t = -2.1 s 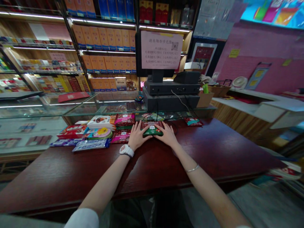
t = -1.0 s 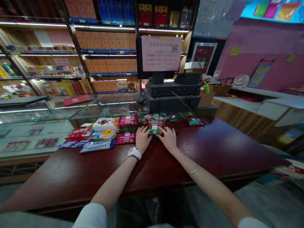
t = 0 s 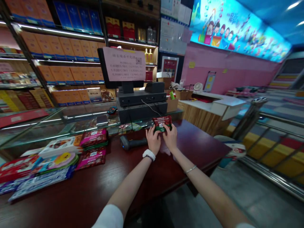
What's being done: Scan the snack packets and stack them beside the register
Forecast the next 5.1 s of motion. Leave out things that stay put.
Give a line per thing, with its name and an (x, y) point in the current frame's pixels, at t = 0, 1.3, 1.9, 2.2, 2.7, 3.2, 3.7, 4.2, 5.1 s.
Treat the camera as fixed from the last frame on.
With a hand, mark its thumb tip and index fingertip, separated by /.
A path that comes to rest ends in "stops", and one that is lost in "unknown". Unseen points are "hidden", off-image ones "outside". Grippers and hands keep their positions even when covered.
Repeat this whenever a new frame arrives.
left hand: (158, 135)/(160, 133) (165, 131)/(165, 128) (167, 133)/(168, 129) (167, 134)/(168, 130) (167, 134)/(163, 128) (160, 130)/(162, 131) (166, 133)/(162, 128) (166, 134)/(167, 129) (166, 132)/(165, 131)
right hand: (166, 132)/(163, 125) (170, 131)/(169, 125) (173, 130)/(171, 129) (173, 130)/(171, 127) (172, 131)/(172, 126) (172, 131)/(169, 127) (171, 131)/(169, 125) (170, 132)/(168, 125) (169, 133)/(168, 126)

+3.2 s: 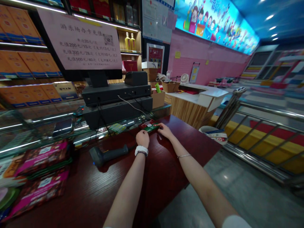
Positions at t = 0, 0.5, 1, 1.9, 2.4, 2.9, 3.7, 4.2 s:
left hand: (144, 132)/(147, 133) (152, 134)/(148, 128) (153, 135)/(153, 129) (152, 134)/(152, 131) (154, 135)/(152, 127) (151, 139)/(150, 129) (88, 178)/(91, 160) (25, 209)/(32, 188)
right hand: (159, 130)/(156, 126) (158, 130)/(156, 124) (157, 133)/(155, 124) (156, 133)/(154, 125) (155, 133)/(155, 125) (154, 138)/(152, 129) (106, 168)/(99, 153) (56, 197)/(49, 178)

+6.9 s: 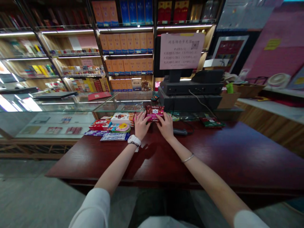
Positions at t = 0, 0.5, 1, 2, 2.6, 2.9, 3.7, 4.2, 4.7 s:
pink and brown snack packet: (155, 113) (162, 116) (161, 117) (155, 121) (161, 125) (160, 126) (162, 123) (166, 119) (161, 121)
left hand: (149, 122)/(151, 118) (157, 124)/(159, 122) (157, 125)/(159, 122) (151, 127)/(151, 116) (153, 129)/(156, 119) (154, 129)/(158, 118) (152, 126)/(156, 115) (156, 126)/(159, 120) (152, 124)/(156, 121)
right hand: (158, 122)/(156, 115) (165, 125)/(163, 118) (165, 125)/(163, 118) (160, 129)/(155, 125) (158, 133)/(161, 117) (158, 134)/(160, 119) (160, 129)/(164, 114) (164, 122)/(168, 117) (166, 123)/(165, 119)

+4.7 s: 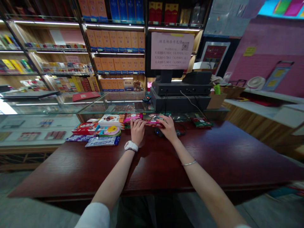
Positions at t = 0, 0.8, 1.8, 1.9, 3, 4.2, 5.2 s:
handheld barcode scanner: (164, 133) (164, 133) (164, 133) (164, 133) (165, 132) (163, 128) (165, 124)
left hand: (144, 126)/(147, 123) (148, 130)/(150, 119) (146, 132)/(147, 121) stops
right hand: (158, 125)/(157, 120) (155, 126)/(158, 116) (154, 133)/(152, 121) (155, 134)/(153, 121) (168, 136)/(163, 129) (167, 133)/(165, 121) (168, 130)/(167, 119)

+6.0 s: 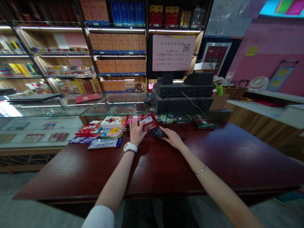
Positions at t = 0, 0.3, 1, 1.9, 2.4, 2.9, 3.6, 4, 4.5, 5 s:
pink and brown snack packet: (148, 122) (149, 123) (161, 128) (162, 128) (159, 135) (162, 133) (188, 126) (206, 128) (211, 125) (207, 123)
left hand: (145, 130)/(145, 123) (146, 131)/(147, 123) (157, 135)/(158, 127) (159, 130)/(159, 128) (157, 128)/(157, 129) (159, 139)/(162, 125) (185, 135)/(186, 122) (206, 138)/(205, 127) (210, 133)/(208, 124) (209, 129)/(206, 123)
right hand: (162, 138)/(159, 126) (163, 139)/(160, 129) (165, 135)/(163, 125) (169, 129)/(169, 123) (161, 142)/(159, 128) (164, 139)/(162, 129) (192, 134)/(186, 128) (213, 136)/(206, 131) (216, 132)/(210, 127) (214, 129)/(207, 125)

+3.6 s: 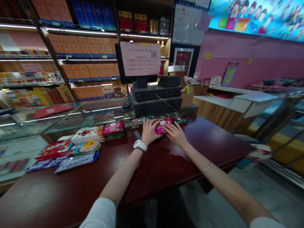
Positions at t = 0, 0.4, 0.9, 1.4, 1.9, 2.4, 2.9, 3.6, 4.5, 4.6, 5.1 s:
pink and brown snack packet: (163, 125) (179, 124) (183, 121) (181, 119) (181, 119) (179, 117) stops
left hand: (162, 134)/(160, 122) (180, 133)/(177, 124) (183, 128)/(181, 120) (182, 125)/(180, 119) (183, 130)/(184, 126) (181, 130)/(181, 123) (179, 128)/(180, 121) (178, 128)/(175, 122) (179, 129)/(178, 120) (179, 128)/(179, 120) (177, 124)/(177, 116)
right hand: (167, 133)/(162, 128) (184, 131)/(179, 127) (188, 126)/(182, 123) (186, 124)/(181, 121) (187, 124)/(186, 123) (186, 125)/(182, 122) (188, 125)/(185, 119) (183, 127)/(180, 119) stops

